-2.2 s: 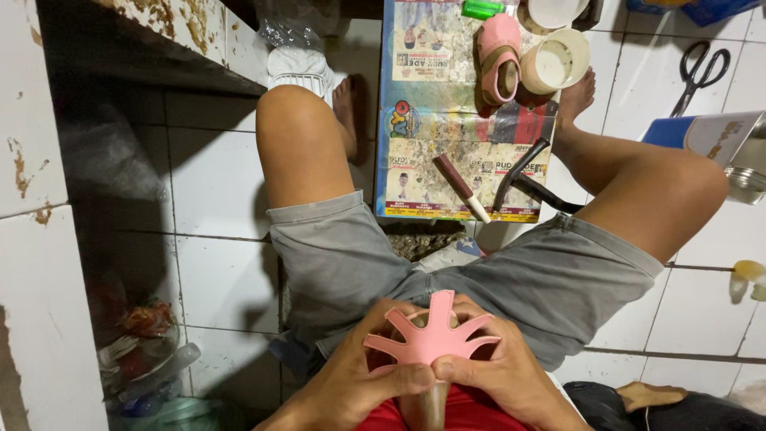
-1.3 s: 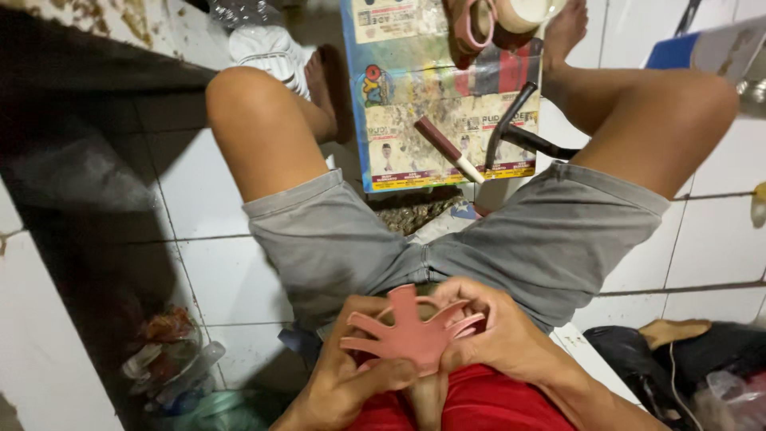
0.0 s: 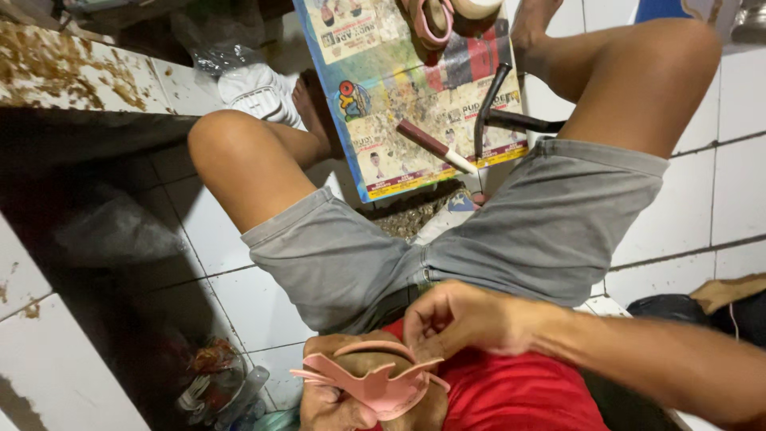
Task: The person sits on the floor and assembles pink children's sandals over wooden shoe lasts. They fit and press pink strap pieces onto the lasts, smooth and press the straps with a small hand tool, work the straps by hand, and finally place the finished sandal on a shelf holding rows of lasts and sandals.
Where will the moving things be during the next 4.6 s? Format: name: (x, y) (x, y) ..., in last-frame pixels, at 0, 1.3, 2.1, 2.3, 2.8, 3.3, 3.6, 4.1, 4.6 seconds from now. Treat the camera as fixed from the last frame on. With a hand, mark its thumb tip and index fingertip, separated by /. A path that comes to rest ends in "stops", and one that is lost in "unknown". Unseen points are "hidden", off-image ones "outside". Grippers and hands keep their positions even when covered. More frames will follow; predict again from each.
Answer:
wooden shoe last with pink sandal upper: (381, 383) (483, 327) (466, 254) (440, 256) (454, 265) (492, 321) (513, 319) (519, 330) (488, 317)
left hand: (369, 416)/(397, 359) (467, 353)/(461, 292) (420, 250)/(431, 246) (402, 256)/(422, 231) (409, 257)/(425, 241) (446, 309)/(452, 313) (465, 303)/(473, 304) (474, 319)/(484, 308) (446, 331)/(448, 242)
right hand: (417, 360)/(418, 359) (514, 337)/(479, 289) (476, 250)/(450, 208) (445, 254)/(434, 216) (459, 256)/(434, 214) (523, 296)/(481, 258) (561, 292)/(513, 261) (576, 316)/(521, 279) (509, 340)/(478, 239)

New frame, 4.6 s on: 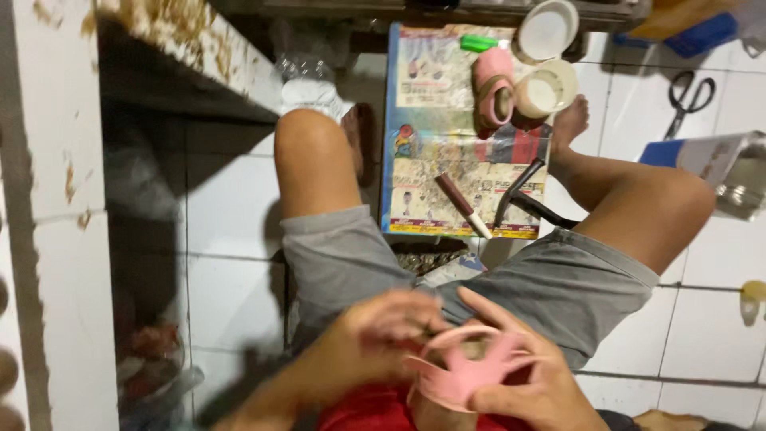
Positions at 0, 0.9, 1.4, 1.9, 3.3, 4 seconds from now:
wooden shoe last with pink sandal upper: (461, 377) (433, 384) (434, 387) (437, 396) (410, 387) (408, 407)
left hand: (424, 378)/(441, 295) (432, 395)/(427, 350) (427, 396)/(430, 350) (436, 412)/(440, 365) (391, 404)/(400, 344) (391, 429)/(405, 368)
right hand: (475, 406)/(465, 302) (437, 329)/(455, 334) (461, 336)/(454, 317) (475, 366)/(459, 353) (463, 379)/(433, 330) (432, 380)/(406, 322)

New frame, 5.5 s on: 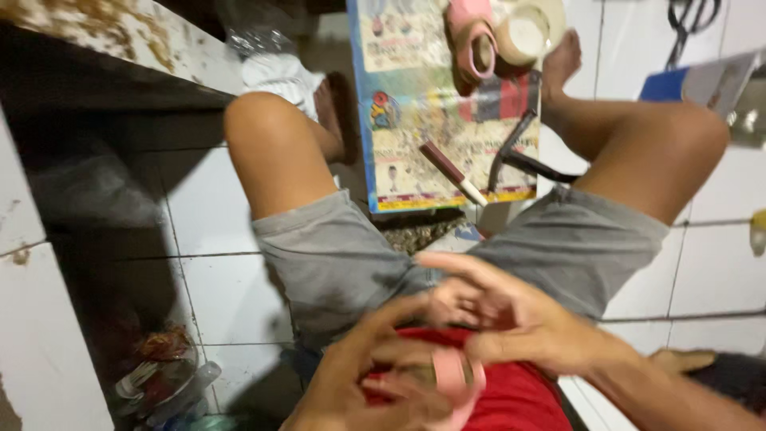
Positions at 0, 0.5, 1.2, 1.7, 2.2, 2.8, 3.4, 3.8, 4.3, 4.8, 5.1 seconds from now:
wooden shoe last with pink sandal upper: (437, 385) (460, 367) (458, 374) (448, 384) (437, 342) (392, 219) (399, 127) (399, 122) (416, 116) (415, 108) (415, 108)
pink ankle strap piece: hidden hidden hidden hidden hidden hidden hidden hidden hidden (582, 262) (556, 248)
left hand: (434, 411)/(426, 311) (415, 353)/(421, 358) (427, 359)/(440, 327) (430, 359)/(441, 343) (420, 350)/(423, 317) (403, 229)/(399, 175) (415, 109)/(408, 91) (410, 104)/(404, 84) (435, 125)/(410, 71) (633, 254)/(617, 252) (596, 255)/(591, 245)
right hand: (466, 363)/(424, 264) (496, 360)/(477, 311) (487, 383)/(475, 268) (477, 404)/(477, 262) (455, 353)/(458, 253) (473, 222)/(469, 188) (477, 183)/(478, 187) (463, 202)/(468, 177) (612, 209)/(599, 211) (557, 198)/(548, 213) (539, 225)/(526, 242)

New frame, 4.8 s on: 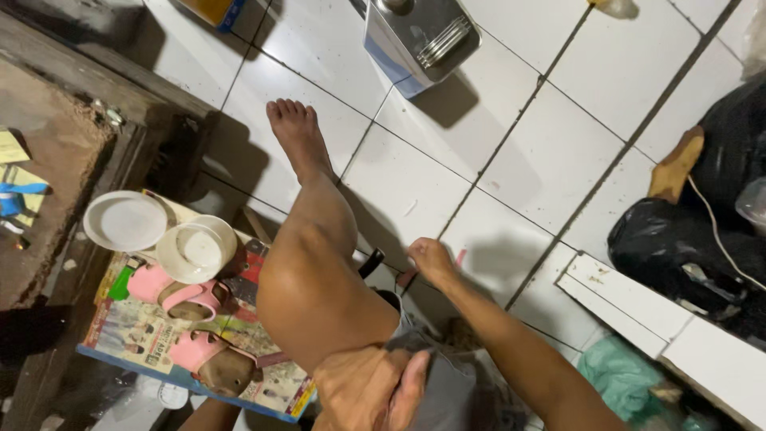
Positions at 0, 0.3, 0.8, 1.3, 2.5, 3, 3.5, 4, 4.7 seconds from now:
wooden shoe last with pink sandal upper: (213, 362) (213, 362) (213, 362) (213, 362) (213, 362) (213, 362) (213, 362) (213, 362) (186, 358)
pink ankle strap piece: (461, 257) (437, 260) (440, 211) outside outside outside outside outside (281, 399)
left hand: (413, 356)/(401, 366) (401, 366)/(388, 364) (394, 341)/(388, 343) (227, 380)/(250, 330) outside outside outside outside (188, 339)/(145, 356)
right hand: (388, 236)/(397, 250) (413, 245)/(420, 266) (431, 184)/(425, 177) outside outside outside outside outside (316, 377)/(312, 369)

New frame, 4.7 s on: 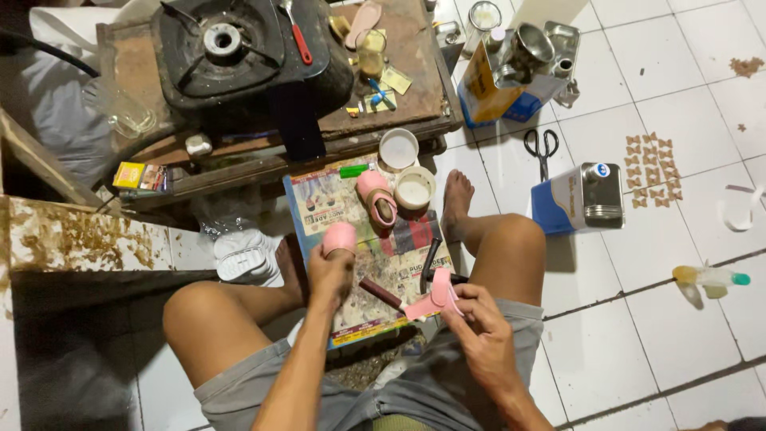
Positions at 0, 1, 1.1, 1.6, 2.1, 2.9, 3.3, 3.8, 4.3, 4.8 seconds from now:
wooden shoe last with pink sandal upper: (339, 249) (341, 284) (338, 291) (336, 315) (342, 303) (330, 326) (331, 322) (348, 299) (350, 252) (270, 338)
pink ankle strap piece: (436, 298) (360, 289) (357, 292) (356, 311) (359, 307) (349, 318) (352, 321) (378, 307) (374, 281) (271, 344)
left hand: (358, 239)/(316, 228) (328, 304)/(343, 266) (341, 314)/(343, 271) (345, 339)/(336, 299) (320, 323)/(338, 290) (331, 338)/(333, 308) (340, 348)/(334, 305) (362, 346)/(334, 308) (364, 304)/(348, 297) (278, 341)/(269, 336)
right hand: (445, 313)/(444, 308) (379, 317)/(380, 277) (373, 327)/(378, 289) (372, 353)/(372, 311) (385, 327)/(382, 287) (367, 361)/(364, 316) (369, 361)/(369, 320) (391, 314)/(395, 290) (397, 283)/(382, 282) (288, 347)/(274, 310)

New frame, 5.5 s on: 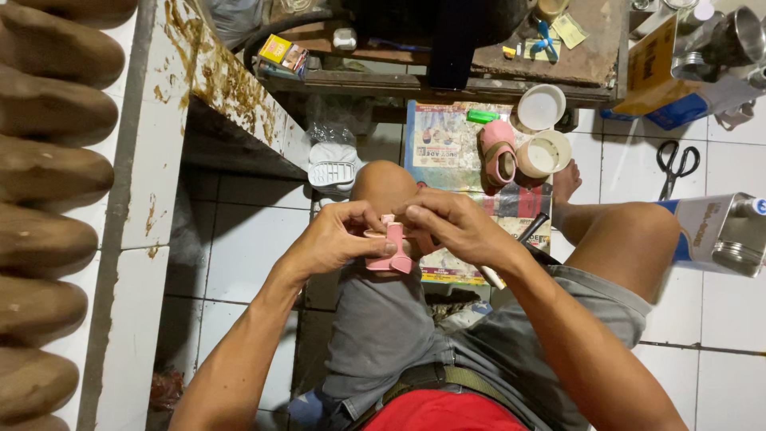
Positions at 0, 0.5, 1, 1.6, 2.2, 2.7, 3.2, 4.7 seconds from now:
wooden shoe last with pink sandal upper: (393, 247) (392, 247) (402, 271) (407, 280) (431, 264) (395, 237) (412, 251) (404, 264)
pink ankle strap piece: (393, 254) (394, 256) (406, 282) (407, 293) (416, 299) (394, 246) (408, 263) (404, 276)
left hand: (389, 246)/(381, 239) (392, 249)/(385, 242) (399, 297)/(391, 273) (398, 311)/(384, 297) (401, 307)/(382, 299) (354, 272)/(402, 251) (374, 274)/(416, 264) (398, 284)/(386, 274)
right hand: (412, 214)/(402, 217) (394, 239)/(401, 231) (402, 292)/(405, 232) (401, 262)/(402, 253) (462, 263)/(421, 229) (388, 194)/(373, 204) (400, 216)/(414, 221) (424, 284)/(420, 273)

